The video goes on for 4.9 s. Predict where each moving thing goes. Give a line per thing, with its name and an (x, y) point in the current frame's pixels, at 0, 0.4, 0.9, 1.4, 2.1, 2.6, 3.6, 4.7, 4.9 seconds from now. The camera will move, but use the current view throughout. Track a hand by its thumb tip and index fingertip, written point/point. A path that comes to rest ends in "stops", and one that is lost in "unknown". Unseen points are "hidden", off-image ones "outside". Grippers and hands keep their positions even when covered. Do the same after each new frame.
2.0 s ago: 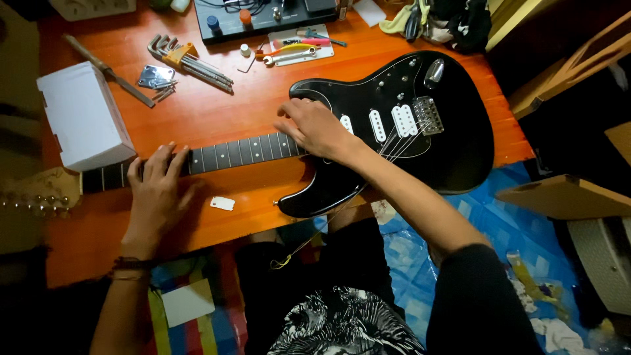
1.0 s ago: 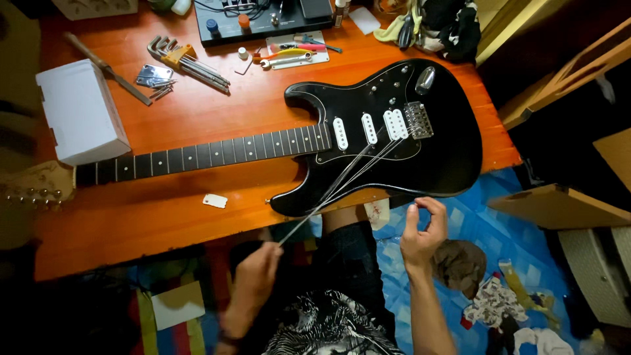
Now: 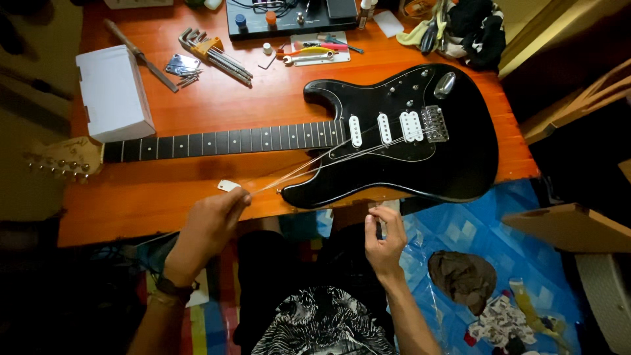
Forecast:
bundle of guitar strings: (286, 178) (286, 174) (284, 179) (276, 185) (281, 186) (284, 191) (289, 182) (287, 189) (290, 189)
left hand: (249, 200)/(246, 204) (253, 194)/(249, 194) (258, 197)/(259, 191) (257, 199)/(257, 194) (260, 201)/(258, 199) (255, 207)/(255, 208) (260, 202)/(260, 197) (204, 147)/(235, 133) (206, 150)/(235, 137)
right hand: (370, 213)/(370, 211) (339, 203)/(339, 185) (307, 211)/(294, 180) (293, 214)/(283, 181) (311, 217)/(289, 181) (314, 217)/(293, 190) stops

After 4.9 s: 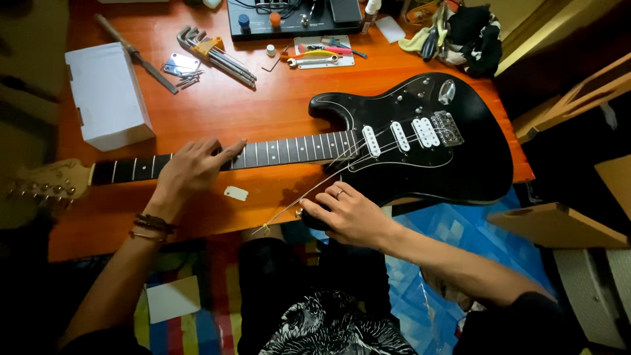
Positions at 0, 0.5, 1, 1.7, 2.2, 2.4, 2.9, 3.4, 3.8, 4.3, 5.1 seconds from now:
black electric guitar body: (420, 139) (424, 138) (430, 141) (441, 132) (459, 125) (467, 124) (445, 96) (430, 94) (428, 99) (408, 102) (401, 116)
wooden guitar neck: (213, 160) (210, 166) (200, 167) (193, 171) (191, 181) (186, 184) (192, 177) (191, 176) (190, 172) (186, 174) (200, 166)
bundle of guitar strings: (301, 198) (303, 198) (309, 191) (289, 211) (279, 205) (279, 198) (286, 171) (285, 172) (286, 171) (276, 168) (276, 168)
left hand: (212, 159)/(242, 145) (214, 164)/(245, 148) (209, 170)/(234, 153) (212, 175)/(225, 158) (213, 186)/(231, 166) (213, 193)/(244, 157) (221, 189)/(198, 188) (226, 194)/(206, 184) (226, 191)/(206, 185) (217, 189)/(216, 186) (239, 190)/(225, 178)
right hand: (326, 229)/(302, 200) (330, 232)/(302, 200) (331, 236)/(298, 198) (337, 230)/(297, 192) (332, 199)/(307, 183) (326, 190)/(288, 166) (310, 137)/(308, 129) (303, 124)/(287, 125) (292, 120)/(280, 100) (263, 96)/(287, 83) (271, 87)/(293, 92)

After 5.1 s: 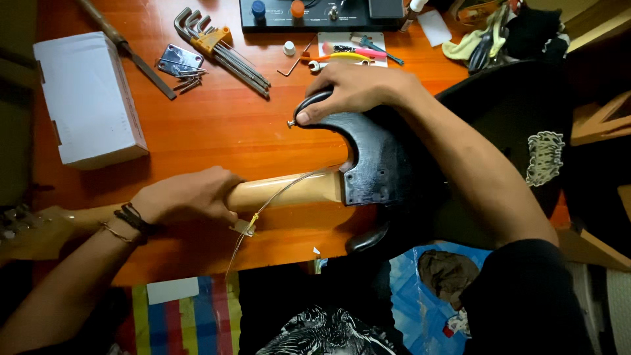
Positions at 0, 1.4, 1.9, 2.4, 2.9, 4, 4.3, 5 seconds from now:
black electric guitar body: (449, 163) (434, 158) (431, 159) (433, 159) (433, 157) (445, 162) stops
bundle of guitar strings: (290, 183) (290, 183) (296, 183) (297, 151) (296, 128) (278, 91) (279, 85) (274, 69)
left hand: (251, 233)/(234, 214) (247, 203)/(261, 177) (290, 201)/(287, 173) (274, 162)/(275, 162) (276, 128)/(270, 126) (239, 65)/(236, 58) (246, 66)/(227, 68) (260, 55)/(252, 53)
right hand: (297, 122)/(321, 123) (297, 109)/(334, 94) (295, 110)/(331, 96) (298, 105)/(327, 106) (300, 104)/(320, 110) (309, 91)/(330, 102) (315, 87)/(326, 97) (318, 80)/(349, 83)

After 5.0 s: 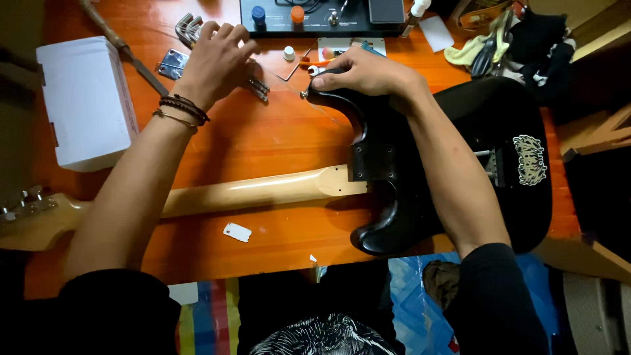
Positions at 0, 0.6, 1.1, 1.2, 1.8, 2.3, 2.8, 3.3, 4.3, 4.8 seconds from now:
black electric guitar body: (447, 166) (441, 164) (437, 168) (437, 168) (439, 171) (438, 172) (440, 169) (441, 176) (441, 185) (443, 184)
wooden guitar neck: (212, 198) (212, 198) (199, 199) stops
left hand: (257, 60)/(250, 58) (300, 171)/(306, 142) (338, 196)/(329, 153) (340, 198)/(331, 156) (337, 199)/(326, 163) (336, 201)/(331, 164) (352, 204)/(327, 172) (359, 202)/(341, 162) (343, 213)/(328, 185) (336, 206)/(332, 182)
right hand: (312, 84)/(344, 87) (306, 89)/(320, 100) (294, 105)/(327, 107) (292, 108)/(330, 102) (293, 110)/(328, 109) (290, 113)/(332, 104) (293, 113)/(328, 111) (294, 113)/(327, 120) (304, 116)/(322, 124) (305, 113)/(317, 118)

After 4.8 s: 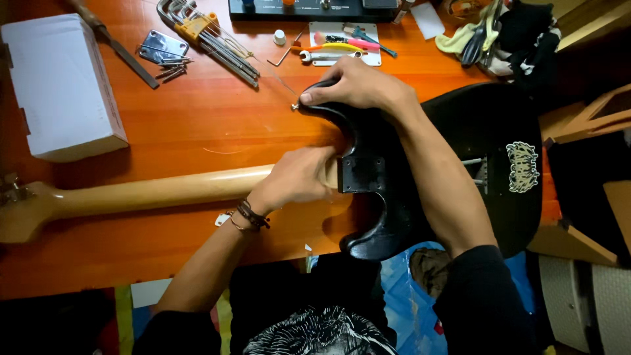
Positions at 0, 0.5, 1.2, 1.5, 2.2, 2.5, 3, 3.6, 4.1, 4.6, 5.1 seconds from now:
black electric guitar body: (440, 171) (442, 170) (441, 168) (439, 168) (438, 169) (433, 171) (434, 171) (464, 157) (465, 142) (462, 141) (465, 146)
wooden guitar neck: (192, 188) (193, 185) (195, 184) (194, 185) (194, 185) (193, 187) (204, 185) stops
left hand: (332, 195)/(327, 171) (334, 182)/(330, 165) (329, 184)/(335, 151) (332, 183)/(336, 141) (331, 176)/(332, 131) (337, 180)/(339, 133) (351, 199)/(345, 145) (371, 148)/(352, 123) (347, 153)/(328, 130) (443, 204)/(432, 189) (466, 187)/(479, 161)
right hand: (301, 99)/(312, 106) (297, 102)/(319, 112) (299, 94)/(332, 105) (300, 99)/(319, 107) (303, 96)/(320, 100) (374, 122)/(375, 93) (449, 242)/(478, 206) (504, 208)/(518, 174) (522, 196)/(537, 149) (525, 201)/(537, 157) (521, 206)/(535, 165)

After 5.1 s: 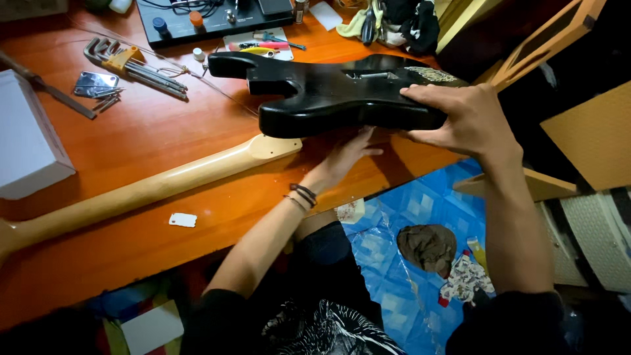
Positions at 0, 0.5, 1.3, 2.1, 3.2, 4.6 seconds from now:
black electric guitar body: (345, 92) (347, 95) (348, 102) (353, 95) (345, 99) (342, 111)
bundle of guitar strings: (205, 82) (205, 82) (205, 82) (205, 82) (205, 82) (180, 56)
left hand: (371, 132)/(379, 110) (393, 135)/(401, 127) (337, 163)/(335, 145) (297, 148)/(295, 139) (255, 109)/(257, 106) (233, 83)/(237, 82)
right hand: (408, 131)/(402, 92) (406, 139)/(403, 101) (400, 148)/(400, 116) (404, 141)/(407, 111) (395, 154)/(402, 130) (389, 163)/(393, 142)

